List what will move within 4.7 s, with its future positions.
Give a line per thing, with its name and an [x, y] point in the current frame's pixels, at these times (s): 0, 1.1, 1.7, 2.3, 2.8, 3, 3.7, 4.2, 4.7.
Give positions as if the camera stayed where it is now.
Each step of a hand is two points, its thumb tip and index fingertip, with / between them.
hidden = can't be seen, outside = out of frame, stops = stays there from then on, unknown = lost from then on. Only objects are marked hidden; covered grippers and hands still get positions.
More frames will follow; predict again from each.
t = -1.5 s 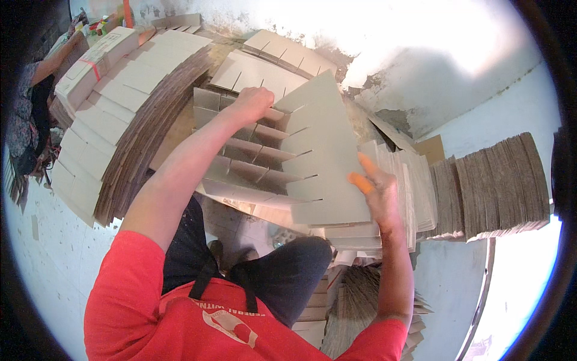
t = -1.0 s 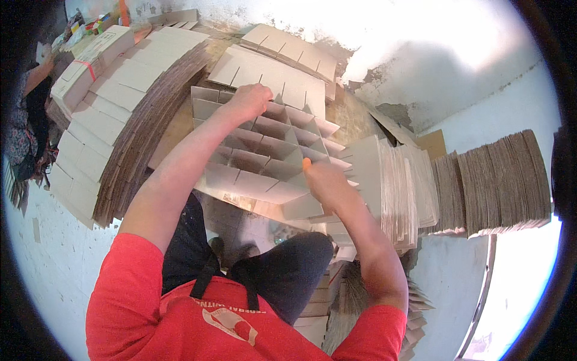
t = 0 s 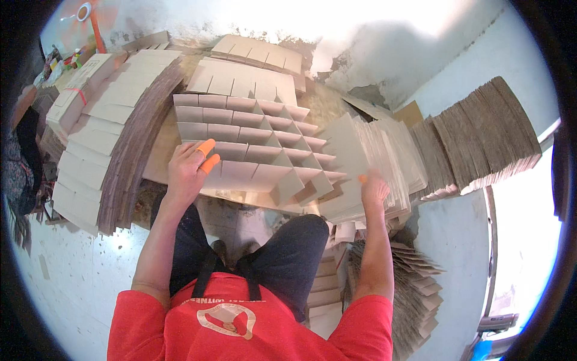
cardboard divider grid: [254, 149] [222, 144] [222, 145] [222, 142] [228, 141] [228, 139] [245, 141] [250, 144] [250, 148]
slotted cardboard sheet: [344, 167] [275, 108] [273, 109] [267, 109] [248, 124] [245, 123] [243, 142] [243, 143] [247, 145]
slotted cardboard sheet: hidden hidden hidden hidden hidden hidden [342, 162] [342, 162] [377, 130]
left hand: [213, 160]/[210, 143] [230, 167]/[225, 166] [227, 166]/[227, 165] [229, 166]/[228, 165] [232, 167]/[232, 165] [232, 165]/[231, 165] [233, 173]/[233, 167] [241, 187]/[252, 159] [206, 175]/[204, 150]
right hand: [361, 176]/[373, 173] [314, 127]/[324, 94] [314, 128]/[322, 96] [302, 133]/[309, 101] [277, 149]/[273, 119] [272, 149]/[266, 119] [264, 163]/[255, 148] [355, 185]/[367, 175] [384, 166]/[399, 155]

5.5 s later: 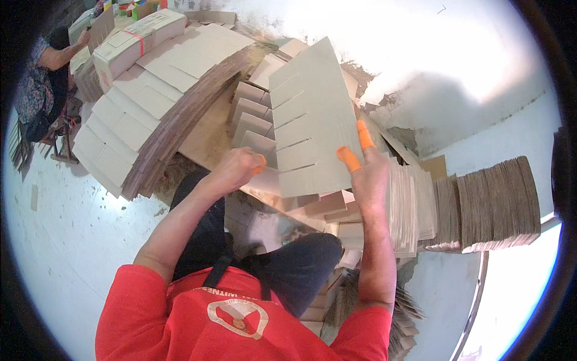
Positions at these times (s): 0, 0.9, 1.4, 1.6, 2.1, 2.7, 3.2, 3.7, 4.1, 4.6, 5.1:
cardboard divider grid: [263, 144] [261, 141] [260, 141] [261, 140] [295, 146] [297, 144] [295, 157] [258, 83] [139, 90] [188, 84] [362, 128]
slotted cardboard sheet: [314, 124] [309, 117] [306, 118] [298, 119] [281, 124] [279, 138] hidden hidden hidden hidden hidden
left hand: [258, 171]/[261, 164] [261, 167]/[261, 164] [261, 164]/[260, 164] [262, 165]/[262, 162] [264, 164]/[262, 163] [265, 168]/[276, 153] [272, 150]/[290, 141] [286, 128]/[294, 114] [175, 98]/[174, 82] [181, 88]/[176, 78] [241, 115]/[241, 100]
right hand: [340, 152]/[361, 125] [336, 150]/[353, 120] [332, 149]/[349, 119] [330, 145]/[338, 126] [297, 157]/[303, 131] [304, 154]/[325, 138] [297, 187]/[308, 179] [349, 225]/[366, 220] [317, 250]/[323, 246] [390, 220]/[399, 219] [391, 211]/[399, 212]

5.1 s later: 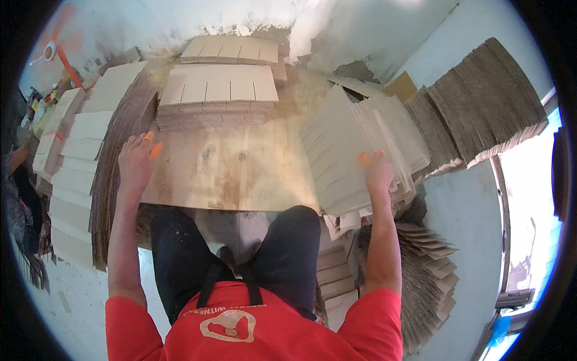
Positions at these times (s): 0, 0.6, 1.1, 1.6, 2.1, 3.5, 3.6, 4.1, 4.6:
slotted cardboard sheet: [335, 152] [341, 144] [322, 124] [336, 138] [342, 140] [325, 114] [321, 113] [316, 105] [304, 113]
slotted cardboard sheet: [219, 84] [219, 84] [197, 80] [200, 74] [209, 104] [204, 139] [199, 143] [203, 164] [225, 173]
left hand: [158, 145]/[151, 132] [217, 94]/[223, 79] [218, 95]/[220, 88] [218, 81]/[224, 75] [230, 118]/[242, 105] [241, 166]/[242, 157] [241, 170]/[241, 163] [254, 197]/[256, 184] [240, 111]/[238, 91]
right hand: [366, 157]/[377, 154] [364, 162]/[365, 155] [333, 156]/[340, 151] [330, 161]/[327, 161] [322, 184]/[321, 177] [309, 157]/[309, 149] [306, 157]/[305, 150] [293, 148]/[297, 148] [286, 154]/[290, 153]

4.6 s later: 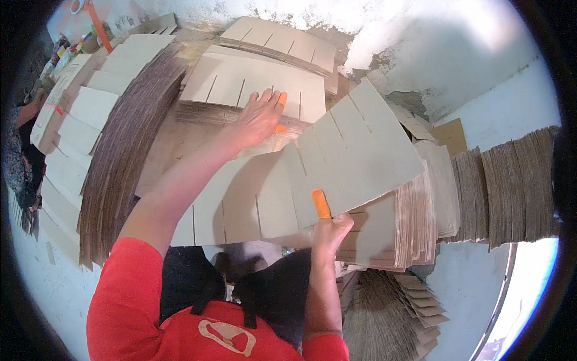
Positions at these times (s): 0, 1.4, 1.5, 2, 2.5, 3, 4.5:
slotted cardboard sheet: [353, 153] [365, 153] [366, 152] [368, 147] [368, 146] [353, 146] [359, 154]
slotted cardboard sheet: [242, 199] [248, 197] [248, 197] [257, 205] hidden hidden hidden
slotted cardboard sheet: [254, 83] [238, 114] [240, 114] [245, 126] [248, 171] [259, 178] hidden
slotted cardboard sheet: hidden hidden hidden [257, 71] [257, 71] [251, 90] [267, 192]
left hand: [276, 123]/[280, 98] [266, 138]/[269, 130] [267, 139]/[271, 131] [282, 168]/[284, 160] [300, 226]/[303, 212] [277, 119]/[283, 104] [306, 159]/[303, 131]
right hand: [318, 196]/[323, 194] [333, 217]/[328, 221] [333, 216]/[328, 220] [332, 207]/[331, 203] [347, 192]/[344, 204] [332, 189]/[332, 203] [347, 195]/[348, 199]

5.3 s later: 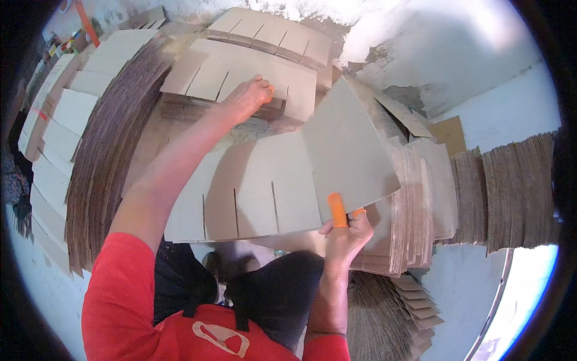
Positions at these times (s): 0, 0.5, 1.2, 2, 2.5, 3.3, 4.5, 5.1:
slotted cardboard sheet: [348, 152] [339, 148] [350, 148] [345, 154] [346, 156] [347, 151] [348, 159] [349, 166]
slotted cardboard sheet: [248, 190] [238, 197] [239, 198] [238, 208] [238, 210] [243, 221] [249, 251] [246, 243]
slotted cardboard sheet: [240, 79] [231, 83] [227, 92] [227, 116] [226, 111] [225, 128] [230, 176] [237, 154]
left hand: [262, 101]/[266, 94] [272, 111]/[278, 102] [276, 107]/[279, 99] [280, 129]/[282, 122] [275, 116]/[277, 111] [289, 164]/[288, 158] [296, 200]/[298, 184] [258, 99]/[262, 96]
right hand: [332, 204]/[335, 207] [328, 203]/[327, 205] [336, 210]/[334, 210] [329, 209]/[335, 225] [336, 215]/[335, 223] [334, 207]/[336, 218] [336, 205]/[343, 207] [348, 219]/[348, 217]

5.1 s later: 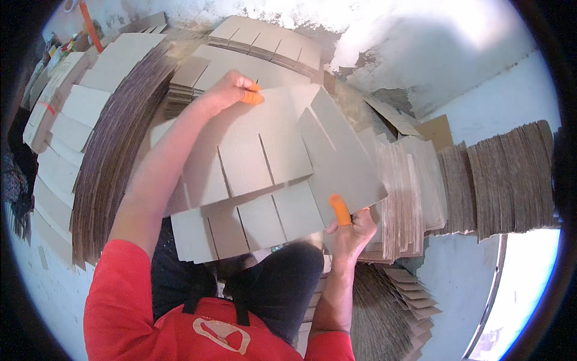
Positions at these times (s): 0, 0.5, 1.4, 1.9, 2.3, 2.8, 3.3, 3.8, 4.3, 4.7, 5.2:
slotted cardboard sheet: [341, 158] [344, 155] [348, 153] [348, 153] [342, 156] [339, 153] [346, 158] [335, 151] [325, 162] [330, 162] [339, 158]
slotted cardboard sheet: [251, 221] [251, 222] [256, 222] [258, 226] [257, 225] [254, 224] [261, 232] hidden hidden hidden hidden
slotted cardboard sheet: [239, 149] [235, 155] [243, 154] [239, 160] [240, 161] [234, 157] [240, 167] [242, 185] [246, 193] [254, 194] [256, 191]
left hand: [258, 101]/[262, 98] [252, 101]/[255, 96] [252, 103]/[257, 98] [251, 106]/[257, 100] [247, 104]/[254, 99] [246, 99]/[252, 93] [247, 113]/[254, 106] [260, 132]/[264, 126] [269, 149]/[273, 142] [266, 133]/[267, 129] [254, 108]/[257, 103]
right hand: [342, 206]/[341, 204] [344, 206]/[343, 198] [344, 200]/[345, 198] [344, 202]/[345, 198] [339, 203]/[341, 197] [333, 199]/[336, 198] [345, 205]/[343, 200] [333, 202]/[334, 198] [338, 194]/[348, 186] [332, 203]/[341, 194] [341, 199]/[339, 211]

